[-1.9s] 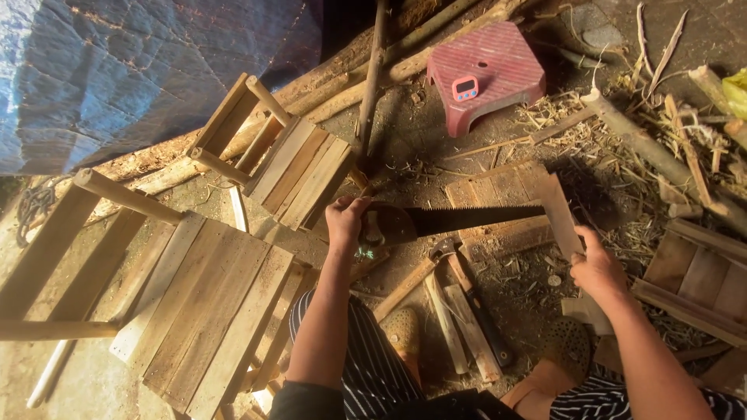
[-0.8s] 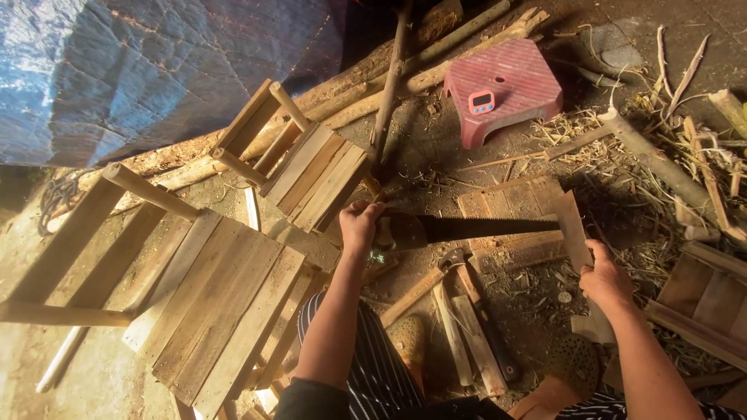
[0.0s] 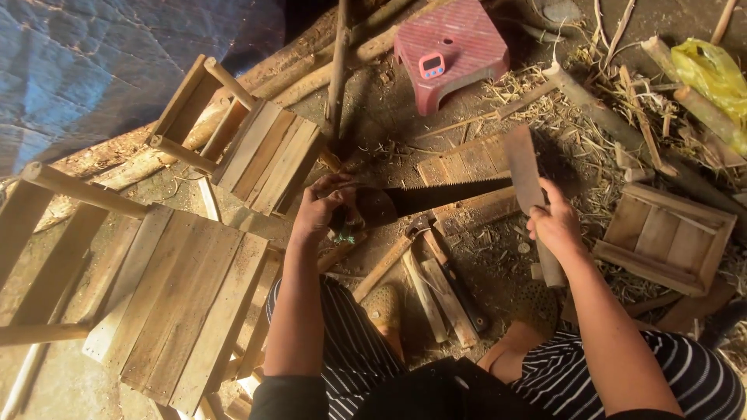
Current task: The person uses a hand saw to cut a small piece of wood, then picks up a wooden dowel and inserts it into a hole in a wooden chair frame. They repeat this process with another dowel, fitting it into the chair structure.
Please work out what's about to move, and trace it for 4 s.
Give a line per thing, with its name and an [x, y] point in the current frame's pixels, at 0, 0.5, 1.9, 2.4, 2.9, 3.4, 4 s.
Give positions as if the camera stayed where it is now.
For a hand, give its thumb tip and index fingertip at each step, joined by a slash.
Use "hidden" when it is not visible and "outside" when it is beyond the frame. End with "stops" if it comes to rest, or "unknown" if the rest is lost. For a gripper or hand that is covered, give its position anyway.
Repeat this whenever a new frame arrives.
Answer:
rusty cleaver knife: [532, 198] [513, 224] [518, 235] [521, 214] [528, 210] [533, 211] [541, 230]
left hand: [357, 191]/[355, 179] [342, 179]/[339, 188] [356, 181]/[351, 190] [368, 190]/[364, 197] [373, 195]/[368, 200] [357, 185]/[353, 192] [359, 182]/[355, 188]
right hand: [535, 211]/[541, 186] [516, 230]/[513, 201] [526, 248]/[519, 215] [523, 225]/[520, 197] [533, 219]/[534, 194] [536, 222]/[535, 195] [547, 240]/[545, 215]

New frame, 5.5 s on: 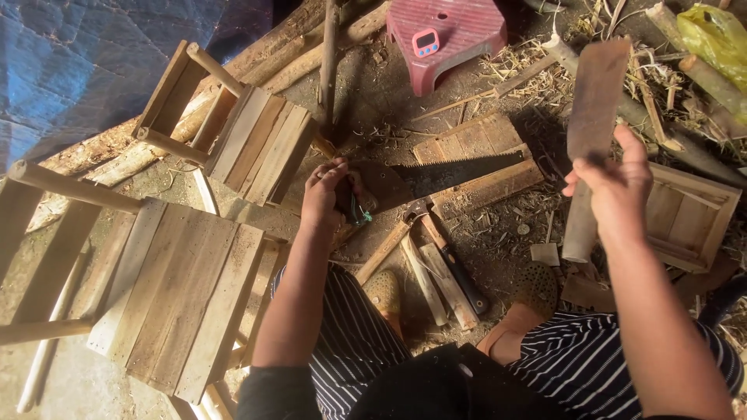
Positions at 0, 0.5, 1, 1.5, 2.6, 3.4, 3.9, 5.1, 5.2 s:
hand saw with wooden handle: [425, 180] [423, 170] [420, 180] [420, 199] [422, 187] [440, 204] [479, 256] [485, 185] [477, 187]
rusty cleaver knife: [589, 140] [577, 131] [601, 111] [521, 191] [566, 230] [512, 231] stops
left hand: [341, 166]/[343, 159] [335, 154]/[338, 159] [326, 173]/[330, 176] [355, 183]/[351, 182] [383, 179]/[381, 174] [376, 195]/[385, 193] [437, 321]/[430, 303] [468, 227]/[478, 195] [462, 228]/[472, 207]
right hand: [581, 160]/[613, 118] [575, 144]/[599, 96] [589, 124]/[634, 67] [520, 209]/[535, 155] [557, 238]/[572, 228] [455, 251]/[442, 232] [457, 293]/[461, 297] [508, 289]/[513, 275] [504, 295]/[504, 282]

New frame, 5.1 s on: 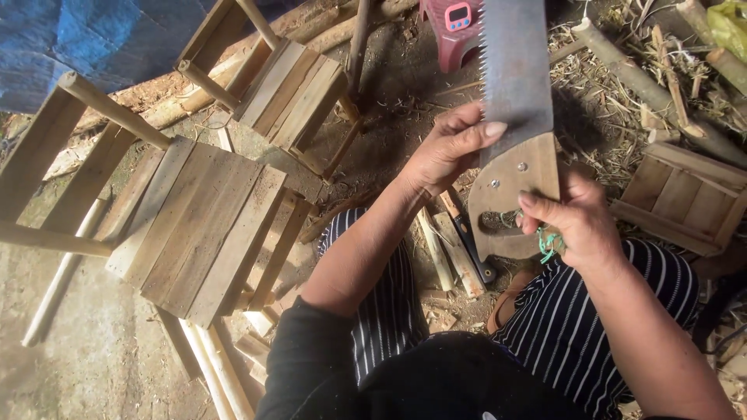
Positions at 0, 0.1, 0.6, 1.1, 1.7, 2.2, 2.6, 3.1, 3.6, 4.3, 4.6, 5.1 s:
hand saw with wooden handle: [516, 99] [509, 99] [498, 52] [594, 50] [573, 74] [593, 62] [529, 81] [504, 136] [501, 147] [499, 152] [500, 151] [493, 140]
light wooden dowel: hidden hidden hidden hidden [401, 207] [401, 187] [436, 159] [435, 165] [439, 159] [429, 164] [412, 173] [422, 168]
left hand: [496, 135]/[508, 112] [490, 136]/[501, 119] [468, 62]/[481, 45] [544, 59]/[564, 47] [387, 219]/[389, 204] [405, 191]/[393, 195] [437, 169]/[437, 152] [444, 173]/[440, 162] [433, 142]/[439, 146] [444, 151]/[454, 152] [439, 159]/[439, 154] [441, 158]/[439, 154]
right hand: [526, 205]/[531, 193] [521, 208]/[522, 197] [599, 208]/[570, 104] [655, 173]/[633, 161] [661, 174]/[628, 164] [654, 170]/[661, 154] [573, 163]/[575, 157] [533, 185]/[543, 171] [536, 198]/[544, 179] [528, 198]/[542, 182] [527, 192]/[540, 177] [527, 189]/[537, 177]

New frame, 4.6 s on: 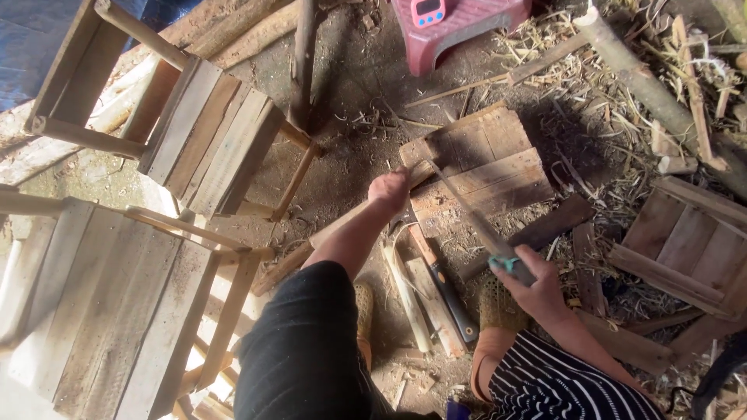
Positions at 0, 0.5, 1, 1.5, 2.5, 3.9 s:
hand saw with wooden handle: [467, 210] [459, 193] [457, 209] [479, 231] [487, 233] [445, 192]
light wooden dowel: [373, 204] [384, 199] [385, 192] [375, 211] [379, 213] [370, 209]
left hand: [401, 193]/[401, 185] [403, 192]/[401, 186] [410, 170]/[411, 173] [405, 160]/[408, 191] [413, 165]/[410, 184] [403, 161]/[397, 173]
right hand: [499, 269]/[515, 242] [499, 259]/[511, 239] [484, 270]/[497, 257] [514, 306]/[517, 297] [521, 299]/[531, 289] [480, 268]/[492, 244]

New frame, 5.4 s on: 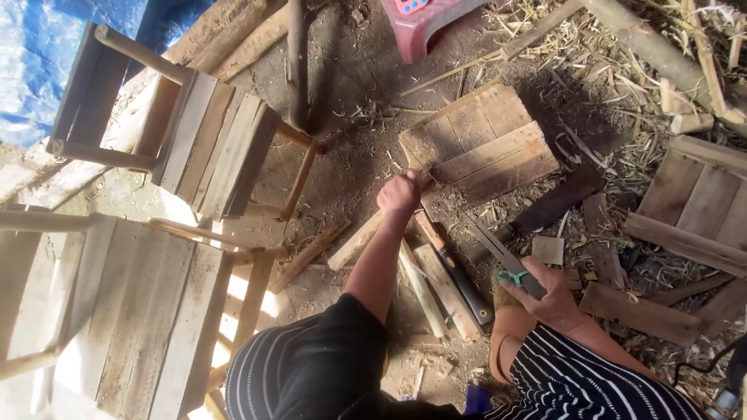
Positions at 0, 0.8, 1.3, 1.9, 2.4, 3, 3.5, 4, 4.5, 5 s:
hand saw with wooden handle: [467, 217] [455, 199] [484, 232] [466, 189] [590, 184] [595, 221] [523, 334] stops
light wooden dowel: [377, 222] [371, 225] [377, 224] [385, 220] [361, 192] [252, 279] [280, 301] [273, 241] [243, 215] [204, 244]
left hand: [414, 175]/[410, 191] [418, 184]/[409, 193] [417, 175]/[408, 189] [404, 173]/[410, 198] [310, 122]/[364, 138] [154, 215]/[224, 228] [107, 239]/[226, 223] [180, 196]/[227, 170] [158, 169]/[182, 162] [68, 214]/[152, 180]
right hand: [503, 284]/[509, 265] [496, 266]/[510, 248] [520, 299]/[524, 279] [537, 248]/[530, 254] [616, 266]/[614, 265] [569, 271]/[581, 251] [390, 288]/[378, 234] [321, 270]/[315, 264] [331, 250]/[324, 241] [395, 217]/[410, 231]

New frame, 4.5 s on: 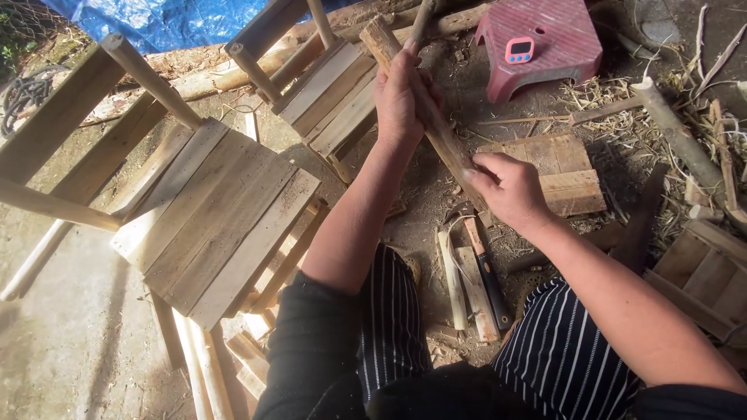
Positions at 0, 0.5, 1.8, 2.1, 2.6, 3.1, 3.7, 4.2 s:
light wooden dowel: [427, 117] [415, 114] [395, 115] [404, 115] [480, 147] [529, 162] [532, 156] [517, 164]
darker brown wooden dowel: [394, 210] [394, 210] [394, 210] [394, 210] [394, 210] [394, 210] [362, 230] [406, 188]
left hand: [409, 54]/[411, 62] [369, 46]/[409, 56] [335, 39]/[384, 58] [345, 40]/[394, 60] [514, 126]/[506, 116] [459, 169]/[451, 165] [380, 216]/[380, 214] [399, 174]/[401, 174]
right hand: [469, 172]/[467, 163] [500, 183]/[510, 196] [500, 179]/[512, 197] [466, 203]/[465, 201] [522, 165]/[510, 129] [541, 161]/[544, 146] [555, 154]/[554, 140] [535, 153]/[536, 142]

